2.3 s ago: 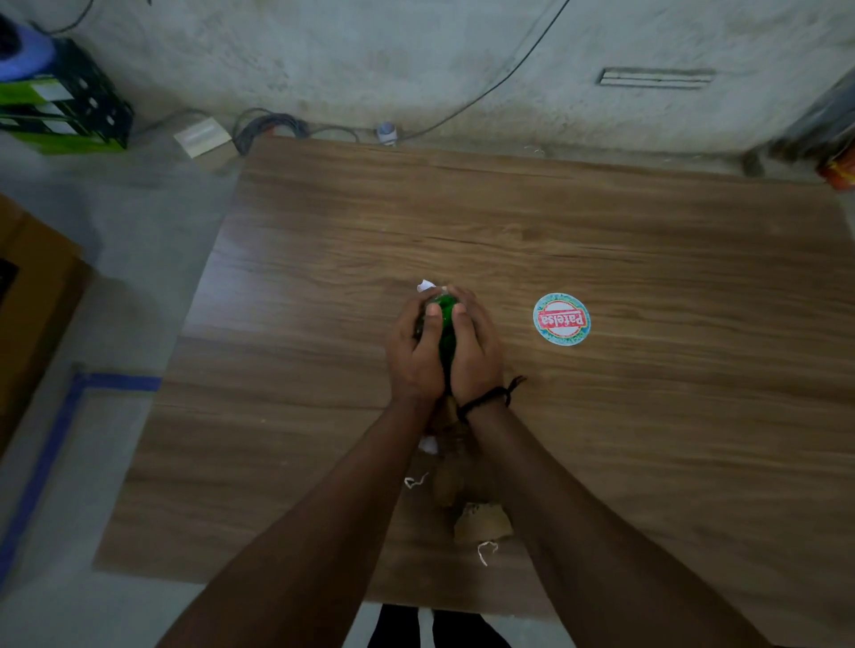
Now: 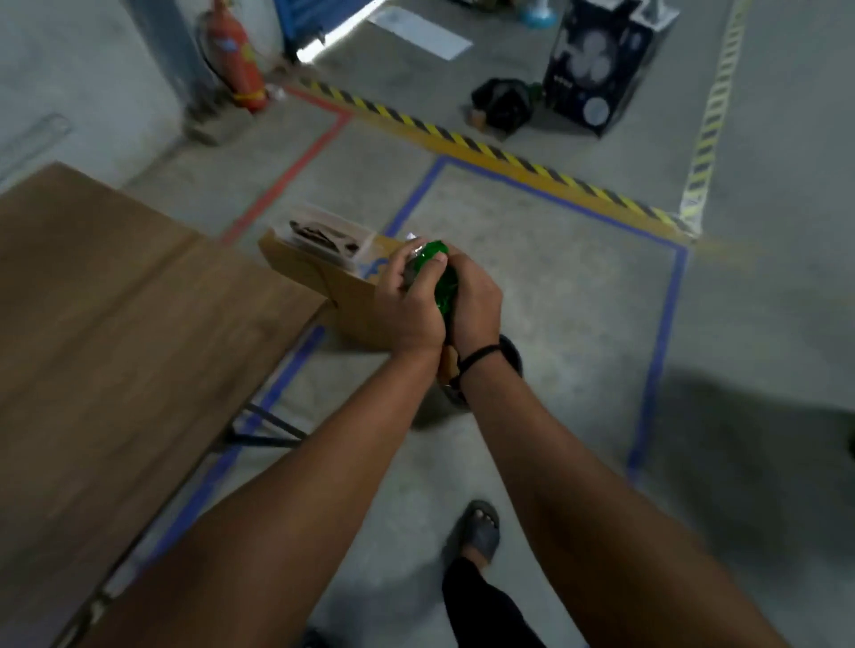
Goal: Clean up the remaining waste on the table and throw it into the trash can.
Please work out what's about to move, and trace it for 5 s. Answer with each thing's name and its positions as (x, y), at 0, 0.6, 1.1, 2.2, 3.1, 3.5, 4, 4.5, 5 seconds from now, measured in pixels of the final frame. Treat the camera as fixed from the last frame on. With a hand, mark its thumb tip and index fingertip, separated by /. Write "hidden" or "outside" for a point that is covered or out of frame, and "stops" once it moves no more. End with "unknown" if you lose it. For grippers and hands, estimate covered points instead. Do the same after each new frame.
crushed green plastic bottle with scraps: (438, 278) (492, 347) (480, 370) (483, 359) stops
left hand: (441, 256)/(434, 246) (495, 333)/(490, 331) (475, 355)/(474, 349) (466, 312)/(486, 324) outside unknown
right hand: (452, 259)/(438, 256) (502, 337)/(495, 334) (485, 352)/(484, 351) (478, 337)/(475, 324) outside outside outside outside outside

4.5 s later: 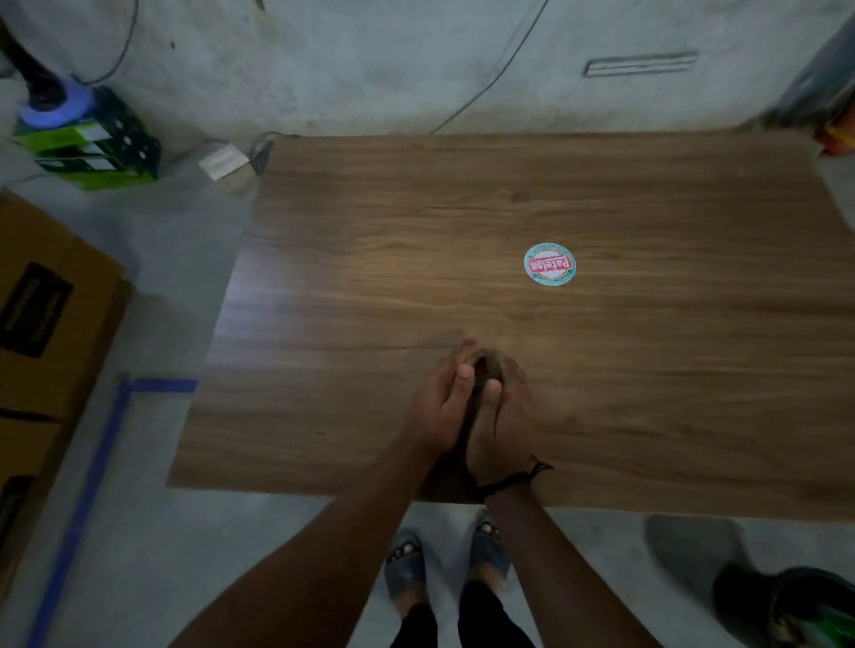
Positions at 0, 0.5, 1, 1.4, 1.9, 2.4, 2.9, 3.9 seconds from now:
brown cardboard and paper scraps: (480, 387) (469, 383) (461, 381) (477, 347) (741, 426) outside outside (801, 644)
left hand: (469, 357)/(480, 345) (445, 338)/(464, 339) (445, 349)/(455, 333) (453, 312)/(470, 294) (759, 365)/(800, 348) outside outside outside
right hand: (499, 375)/(497, 355) (495, 358)/(478, 344) (466, 351)/(463, 334) (492, 311)/(482, 294) (831, 391)/(827, 353) outside outside outside

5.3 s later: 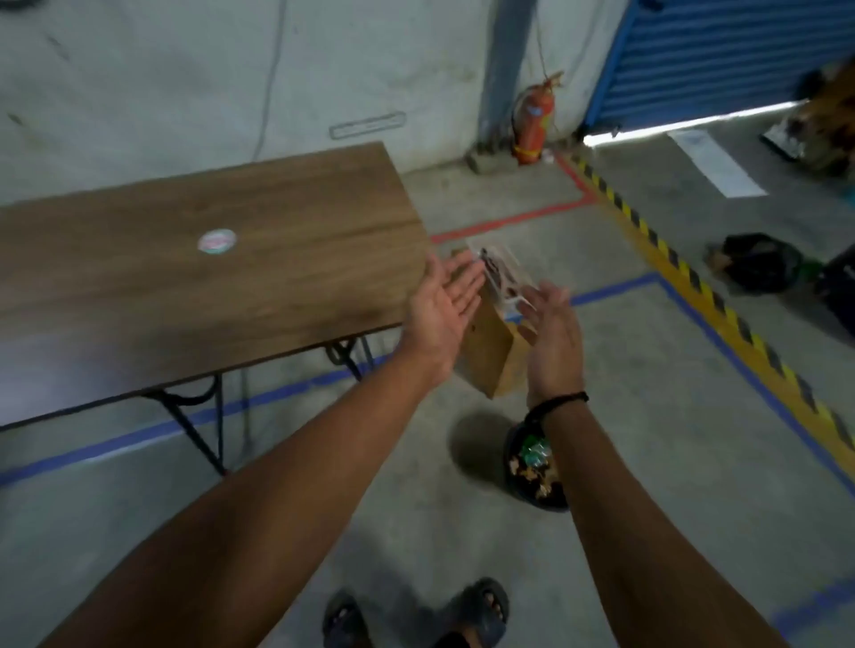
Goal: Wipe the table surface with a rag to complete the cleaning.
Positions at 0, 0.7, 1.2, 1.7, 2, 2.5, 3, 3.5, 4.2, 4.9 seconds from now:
grey-brown rag: (502, 279) (502, 279) (500, 276) (497, 274) (499, 283) (507, 276) (483, 241) (422, 267) (364, 298) (343, 344)
left hand: (428, 257)/(472, 259) (266, 162)/(317, 167) (468, 174)/(464, 174) (458, 208)/(456, 206) (458, 208)/(455, 208) (456, 203)/(454, 207) (446, 196)/(447, 198) (334, 232)/(328, 231) (280, 298)/(285, 276) (278, 287)/(281, 271)
right hand: (554, 289)/(529, 284) (383, 164)/(361, 165) (476, 180)/(480, 180) (483, 249)/(495, 248) (488, 265)/(494, 265) (503, 254)/(504, 253) (481, 193)/(484, 181) (401, 247)/(399, 229) (334, 282)/(329, 263) (295, 318)/(300, 307)

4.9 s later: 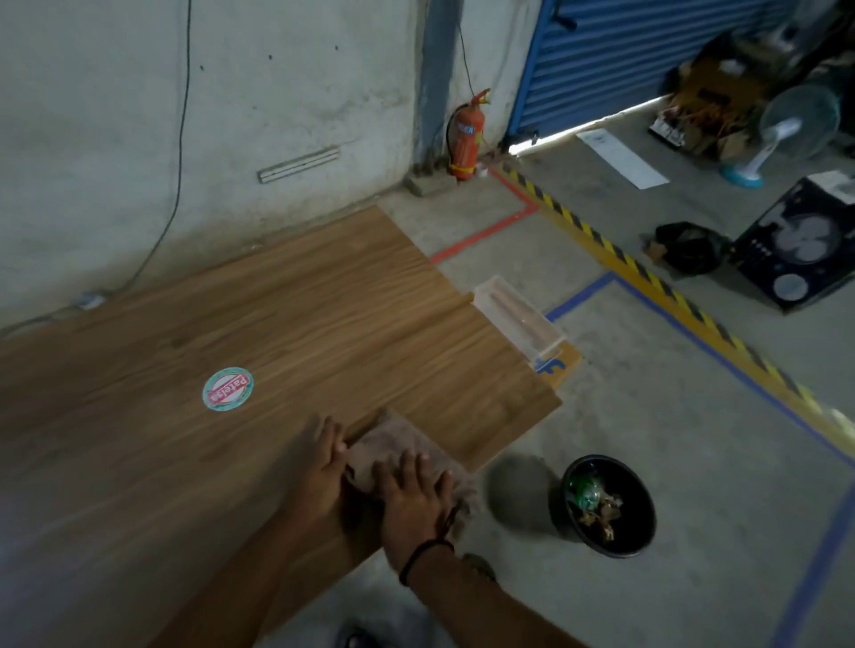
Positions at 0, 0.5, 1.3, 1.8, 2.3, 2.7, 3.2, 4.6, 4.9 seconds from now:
grey-brown rag: (407, 468) (487, 353) (425, 306) (423, 262) (331, 272) (336, 280) (395, 243) (344, 232) (213, 324)
left hand: (342, 443)/(333, 415) (319, 439)/(309, 418) (336, 404)/(307, 396) (334, 406)/(305, 393) (334, 406)/(304, 390) (332, 409)/(304, 394) (303, 360)/(292, 355) (303, 363)/(291, 349) (308, 374)/(295, 365)
right hand: (394, 491)/(381, 464) (475, 369)/(463, 340) (415, 324)/(404, 306) (414, 269)/(403, 258) (335, 283)/(312, 265) (325, 292)/(319, 279) (388, 253)/(376, 243) (328, 241)/(325, 232) (210, 341)/(191, 338)

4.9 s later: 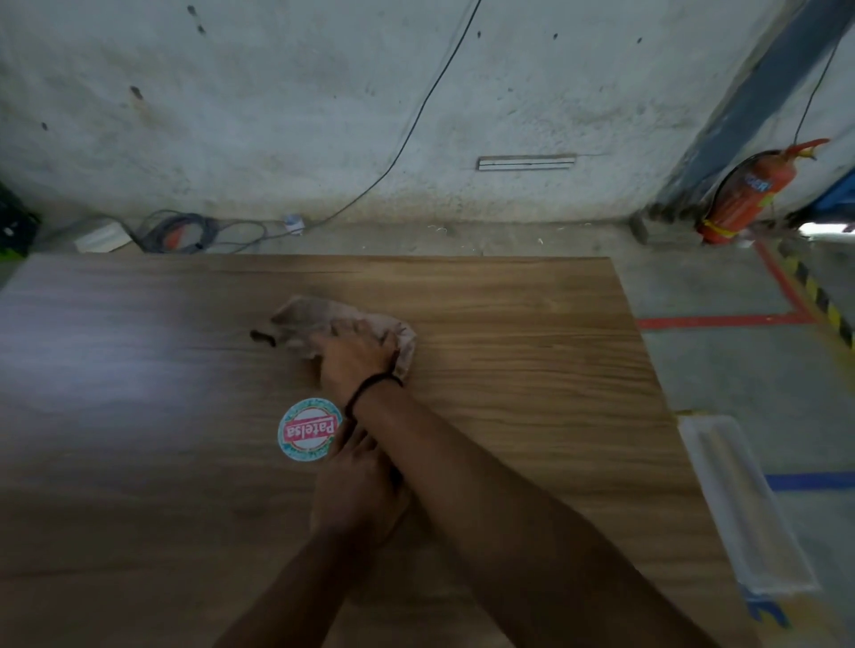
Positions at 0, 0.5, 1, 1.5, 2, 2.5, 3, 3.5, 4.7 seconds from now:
grey-brown rag: (341, 334) (496, 328) (601, 376) (308, 400) (279, 473) (470, 515) (506, 523) (214, 625) outside
left hand: (409, 468)/(402, 437) (385, 431)/(389, 396) (224, 512)/(232, 488) (212, 520)/(227, 489) (214, 527)/(231, 494) (152, 594)/(177, 539) outside/(168, 565) (140, 642)/(167, 579) outside
right hand: (326, 355)/(311, 339) (476, 342)/(472, 314) (577, 376)/(583, 346) (302, 423)/(294, 380) (240, 502)/(249, 456) (434, 534)/(441, 487) (489, 563)/(471, 485) outside/(172, 594) outside

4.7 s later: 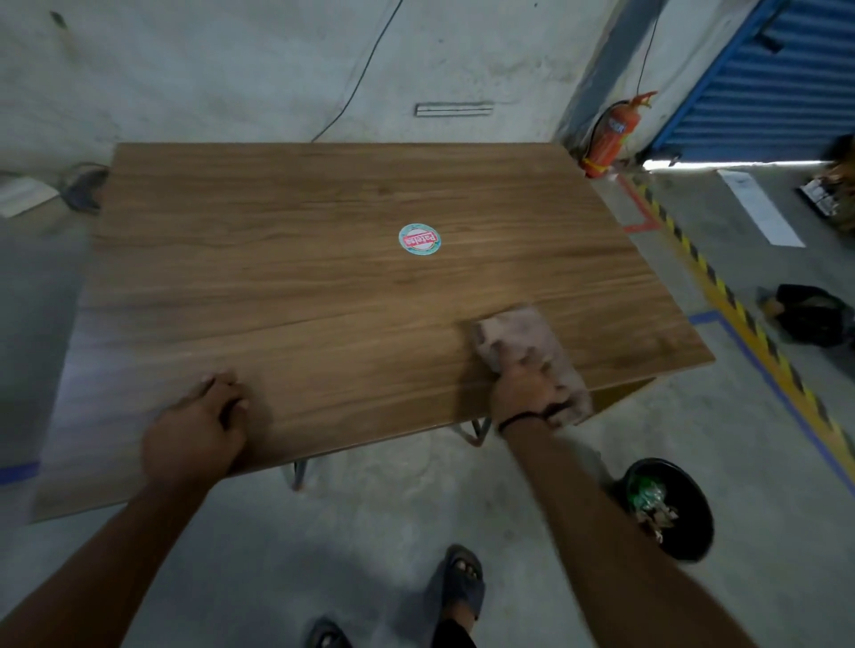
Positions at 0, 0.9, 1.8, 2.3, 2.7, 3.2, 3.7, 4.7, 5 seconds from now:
grey-brown rag: (530, 361) (299, 407) (324, 258) (331, 276) (429, 213) (306, 208) (290, 212) (390, 149) (344, 158)
left hand: (242, 405)/(240, 395) (237, 398)/(238, 374) (206, 331)/(203, 333) (250, 306)/(242, 293) (250, 304)/(239, 286) (244, 279)/(240, 296) (237, 241)/(235, 240) (239, 228)/(231, 218) (239, 228)/(229, 217)
right hand: (506, 373)/(506, 348) (267, 435)/(264, 387) (328, 268)/(323, 254) (311, 282)/(310, 269) (409, 214)/(413, 204) (302, 206)/(290, 191) (268, 221)/(267, 212) (383, 154)/(379, 142) (320, 153)/(327, 151)

